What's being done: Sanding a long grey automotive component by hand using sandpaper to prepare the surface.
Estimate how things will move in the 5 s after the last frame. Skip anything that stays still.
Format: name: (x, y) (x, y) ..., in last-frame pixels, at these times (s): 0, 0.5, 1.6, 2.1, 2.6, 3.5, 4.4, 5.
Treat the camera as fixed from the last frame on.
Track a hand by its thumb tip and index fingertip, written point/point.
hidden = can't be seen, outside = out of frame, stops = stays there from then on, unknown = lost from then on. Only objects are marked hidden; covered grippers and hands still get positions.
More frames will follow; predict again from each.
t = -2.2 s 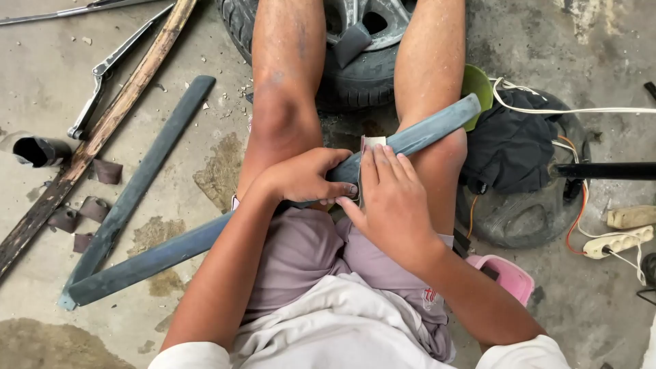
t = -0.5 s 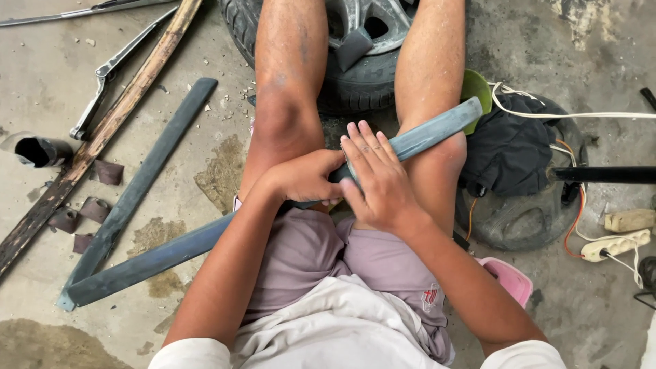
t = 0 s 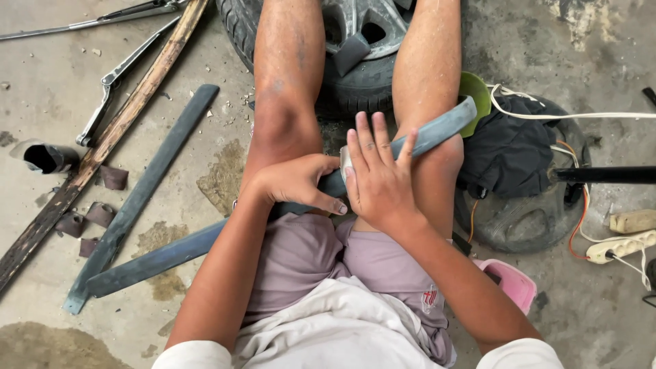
folded piece of sandpaper: (347, 163) (351, 142) (390, 144) (361, 156) (397, 143) (320, 192) (339, 176) (337, 175)
left hand: (341, 203)/(346, 186) (343, 135)/(347, 133) (345, 134)/(355, 187) (338, 133)/(347, 137) (349, 135)/(354, 130) (329, 126)/(345, 129) (326, 125)/(343, 127) (333, 132)/(351, 133)
right hand: (349, 166)/(348, 129) (338, 183)/(337, 148) (370, 169)/(358, 142) (339, 185)/(329, 159) (367, 163)/(367, 135) (332, 208)/(319, 176) (338, 198)/(336, 163) (337, 197)/(334, 163)

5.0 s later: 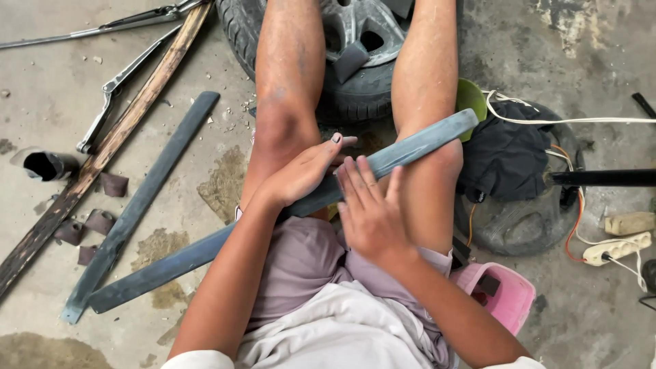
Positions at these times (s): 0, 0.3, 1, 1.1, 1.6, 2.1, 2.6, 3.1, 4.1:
folded piece of sandpaper: (341, 179) (347, 179) (389, 151) (383, 151) (383, 149) (337, 185) (402, 153) (375, 158) (393, 149)
right hand: (342, 201)/(339, 168) (347, 201)/(344, 169) (389, 171)/(390, 138) (375, 177)/(375, 143) (387, 170)/(385, 140) (338, 207)/(333, 175) (392, 166)/(399, 143) (372, 181)/(368, 151) (388, 170)/(387, 141)

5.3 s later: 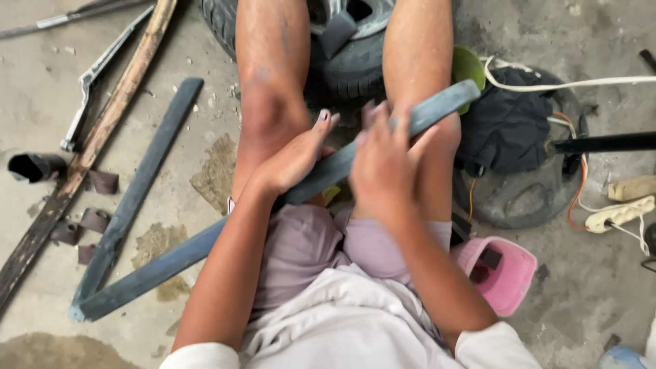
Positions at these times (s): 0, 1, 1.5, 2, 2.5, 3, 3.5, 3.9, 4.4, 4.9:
folded piece of sandpaper: (369, 121) (339, 154) (408, 98) (333, 157) (402, 98) (331, 158) (416, 92) (393, 115) (448, 98) (407, 142)
left hand: (329, 112)/(337, 119) (316, 113)/(331, 120) (316, 105)/(331, 111) (309, 90)/(333, 111) (310, 96)/(323, 90) (314, 98)/(339, 118) (313, 97)/(344, 128) (324, 111)/(332, 112) (340, 194)/(336, 126) (332, 192)/(332, 166)
right hand: (362, 138)/(370, 117) (334, 172)/(338, 142) (400, 113)/(410, 92) (332, 179)/(332, 146) (393, 113)/(401, 88) (328, 187)/(330, 150) (415, 104)/(419, 78) (392, 132)/(393, 104) (444, 115)/(448, 94) (402, 159)/(400, 131)

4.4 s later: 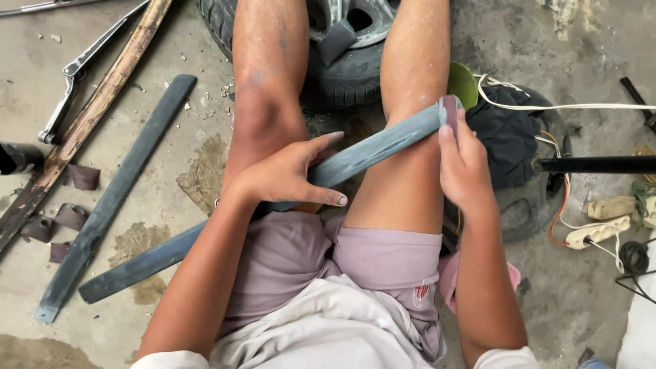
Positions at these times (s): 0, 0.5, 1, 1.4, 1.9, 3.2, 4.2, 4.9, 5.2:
long grey trim strip: (282, 195) (287, 198) (286, 200) (286, 199) (287, 199) (287, 202) (297, 183) (299, 196) (298, 208)
folded piece of sandpaper: (450, 115) (409, 158) (371, 161) (378, 145) (353, 158) (378, 141) (411, 138) (421, 156) (412, 160)
left hand: (339, 206)/(337, 136) (330, 203)/(332, 176) (328, 202)/(328, 179) (328, 200)/(330, 174) (329, 200)/(317, 188) (323, 197)/(298, 194) (320, 201)/(295, 193) (334, 201)/(345, 148) (345, 209)/(352, 163)
right hand: (445, 132)/(450, 111) (404, 174)/(403, 147) (358, 178)/(356, 154) (380, 167)/(364, 142) (355, 180)/(344, 149) (379, 151)/(374, 118) (405, 146)/(410, 113) (409, 166)/(410, 136) (404, 172)/(400, 151)

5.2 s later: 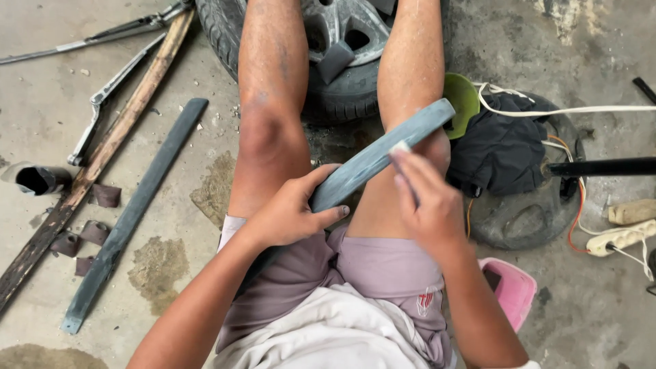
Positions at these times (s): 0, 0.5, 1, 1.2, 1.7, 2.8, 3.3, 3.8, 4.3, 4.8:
long grey trim strip: (295, 215) (293, 223) (296, 223) (292, 226) (293, 231) (290, 225) (295, 217) (302, 219) (302, 218) (295, 221)
folded piece of sandpaper: (403, 164) (360, 185) (370, 184) (400, 163) (413, 157) (386, 160) (357, 160) (394, 144) (351, 169) (388, 139)
left hand: (340, 214)/(346, 170) (332, 219)/(337, 174) (333, 220)/(337, 174) (338, 224)/(340, 173) (343, 222)/(345, 172) (332, 218)/(336, 171) (335, 215)/(340, 175) (340, 215)/(336, 202) stops
right hand: (395, 176)/(391, 156) (358, 206)/(349, 189) (367, 205)/(360, 187) (395, 178)/(391, 166) (409, 166)/(404, 151) (385, 170)/(383, 146) (347, 182)/(346, 157) (393, 151)/(394, 133) (336, 188)/(337, 164) (379, 145)/(378, 126)

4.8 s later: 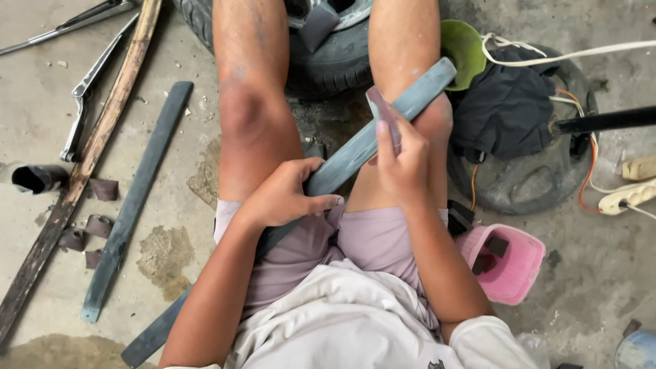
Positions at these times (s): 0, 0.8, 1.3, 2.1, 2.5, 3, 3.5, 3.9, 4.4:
folded piece of sandpaper: (383, 116) (335, 155) (389, 108) (330, 160) (335, 150) (361, 127) (342, 144) (382, 112) (335, 144)
right hand: (374, 124)/(372, 102) (322, 169)/(317, 149) (378, 119)/(373, 115) (324, 175)/(321, 150) (334, 166)/(325, 141) (354, 142)/(358, 129) (352, 151)/(351, 140) (375, 127)/(379, 114) (334, 159)/(325, 137)

